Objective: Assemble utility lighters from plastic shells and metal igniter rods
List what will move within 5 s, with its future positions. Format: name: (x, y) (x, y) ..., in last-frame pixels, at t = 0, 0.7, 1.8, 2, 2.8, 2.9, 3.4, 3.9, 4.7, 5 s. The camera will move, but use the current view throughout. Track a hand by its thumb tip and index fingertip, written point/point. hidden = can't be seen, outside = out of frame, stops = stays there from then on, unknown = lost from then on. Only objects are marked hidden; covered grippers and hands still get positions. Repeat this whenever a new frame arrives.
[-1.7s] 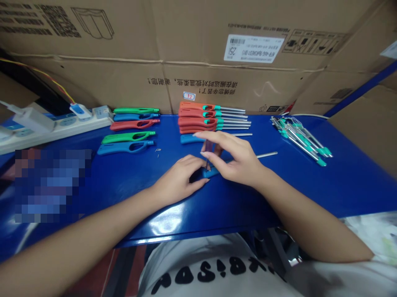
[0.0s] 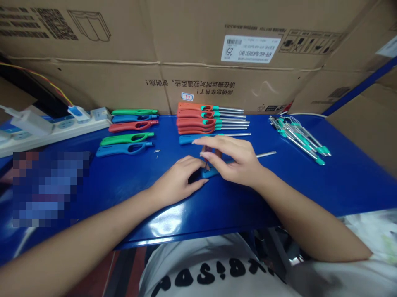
right hand: (207, 154)/(194, 144) (207, 155)/(190, 141) (203, 161)/(195, 154) (209, 157)/(188, 148) (206, 159)/(191, 148) (207, 158)/(186, 148) (208, 156)/(189, 147) (211, 155)/(189, 150) (206, 157)/(193, 157) (206, 156)/(188, 152)

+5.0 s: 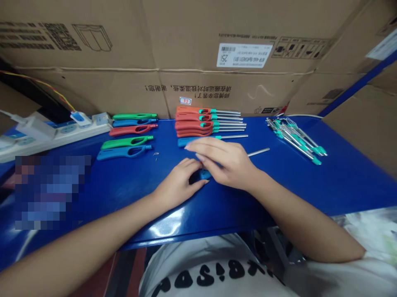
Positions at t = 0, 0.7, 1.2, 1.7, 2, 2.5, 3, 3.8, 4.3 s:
blue utility lighter: (207, 174) (203, 176) (216, 163) (211, 142) (206, 139) stops
left hand: (206, 179)/(208, 171) (209, 178)/(211, 169) (197, 173)/(202, 163) (191, 148)/(196, 139) (186, 144)/(189, 135) (186, 141)/(188, 135) (185, 141)/(176, 135) (183, 146)/(176, 137) (183, 141)/(178, 143)
right hand: (202, 158)/(185, 154) (194, 167)/(188, 169) (272, 102)/(269, 106) (271, 133)/(266, 132) (264, 143)/(258, 141) (244, 142)/(243, 134) (243, 140)/(245, 136) stops

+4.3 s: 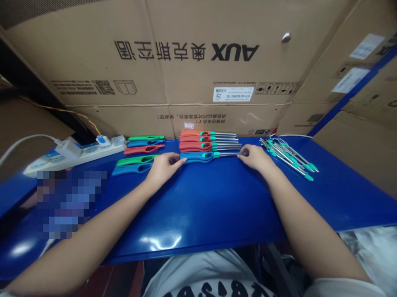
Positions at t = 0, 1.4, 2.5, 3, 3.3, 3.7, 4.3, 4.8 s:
red plastic shell half: (143, 149) (143, 149) (154, 137) (204, 186) (195, 186) (196, 184) (204, 195) (204, 192)
red plastic shell half: (143, 152) (143, 152) (154, 138) (205, 188) (195, 188) (196, 178) (200, 177) (201, 177)
left hand: (186, 159)/(181, 161) (187, 163)/(181, 160) (156, 141)/(154, 142) (210, 193)/(208, 187) (187, 198)/(195, 175) (192, 188)/(195, 174) (196, 187)/(195, 178) (196, 199)/(197, 192)
right hand: (239, 155)/(240, 153) (240, 155)/(241, 152) (232, 146)/(228, 141) (216, 180)/(210, 181) (214, 193)/(210, 188) (213, 177)/(217, 178) (227, 165)/(235, 168) (281, 160)/(282, 159)

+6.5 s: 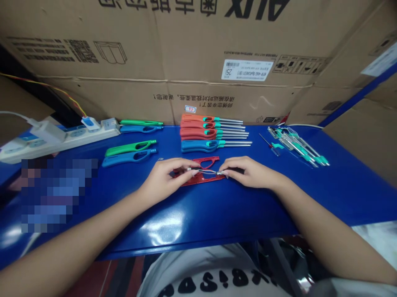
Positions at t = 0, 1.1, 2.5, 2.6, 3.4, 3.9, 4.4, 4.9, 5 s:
left hand: (196, 172)/(199, 166) (195, 177)/(201, 175) (196, 178)/(200, 178) (196, 179)/(199, 178) (197, 179)/(200, 178) (193, 178)/(199, 177) (194, 176)/(199, 177) (194, 182)/(198, 180) (194, 183)/(197, 180)
right hand: (224, 173)/(220, 176) (228, 178)/(227, 177) (226, 180)/(230, 183) (227, 180)/(230, 183) (227, 179)/(234, 184) (224, 180)/(222, 177) (212, 182)/(210, 182) stops

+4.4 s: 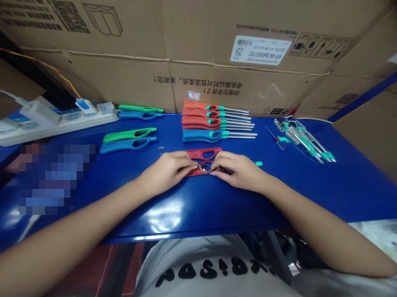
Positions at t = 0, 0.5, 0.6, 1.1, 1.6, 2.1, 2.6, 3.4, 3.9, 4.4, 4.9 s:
left hand: (195, 167)/(200, 168) (195, 173)/(198, 171) (195, 174)/(198, 170) (196, 174)/(201, 168) (196, 175)/(206, 172) (198, 176)/(207, 173) (199, 176)/(208, 174) (195, 176)/(207, 174) (199, 179)/(208, 176) (201, 182)/(210, 178) (201, 183)/(211, 178)
right hand: (213, 174)/(212, 173) (213, 174)/(212, 172) (213, 174)/(213, 172) (214, 175)/(211, 171) (216, 173)/(215, 172) (218, 168)/(220, 168) (219, 175)/(220, 171) (219, 177)/(215, 173) (220, 177)/(217, 174) stops

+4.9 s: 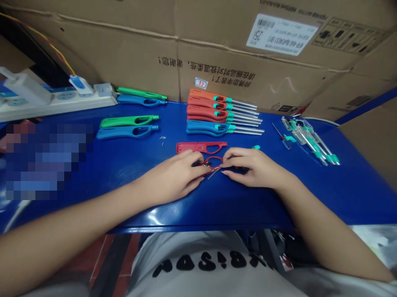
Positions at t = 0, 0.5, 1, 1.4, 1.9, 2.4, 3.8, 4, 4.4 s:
metal igniter rod with teal tip: (228, 163) (231, 162) (232, 162) (232, 161) (231, 161) (234, 161) (243, 150) stops

